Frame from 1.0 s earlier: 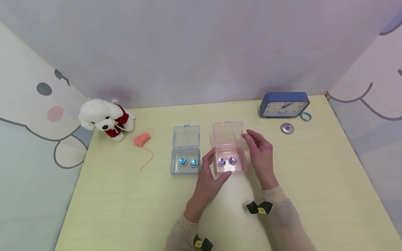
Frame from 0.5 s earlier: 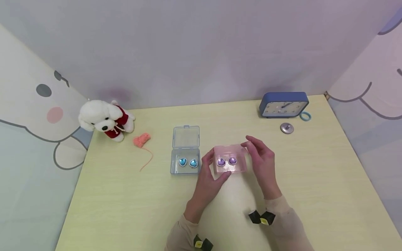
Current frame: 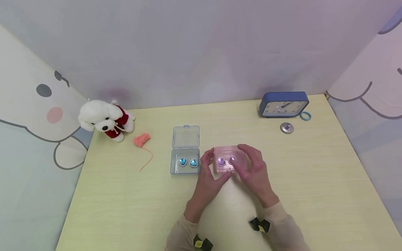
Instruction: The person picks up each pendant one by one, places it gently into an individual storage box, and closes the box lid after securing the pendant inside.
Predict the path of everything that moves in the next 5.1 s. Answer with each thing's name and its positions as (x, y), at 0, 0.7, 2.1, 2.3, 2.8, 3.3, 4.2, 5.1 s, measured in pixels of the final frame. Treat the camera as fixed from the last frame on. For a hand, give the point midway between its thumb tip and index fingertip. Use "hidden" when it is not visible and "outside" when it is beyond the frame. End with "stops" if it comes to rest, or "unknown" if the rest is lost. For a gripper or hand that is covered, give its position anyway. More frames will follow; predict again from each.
left hand: (223, 162) (223, 162) (174, 161) (176, 163) stops
right hand: (236, 156) (233, 159) (233, 160) (233, 160) (233, 160) (223, 145) (195, 131) (183, 159)

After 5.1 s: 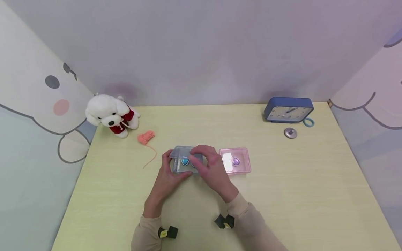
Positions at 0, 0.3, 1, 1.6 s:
right hand: (190, 157) (187, 162) (186, 166) (186, 166)

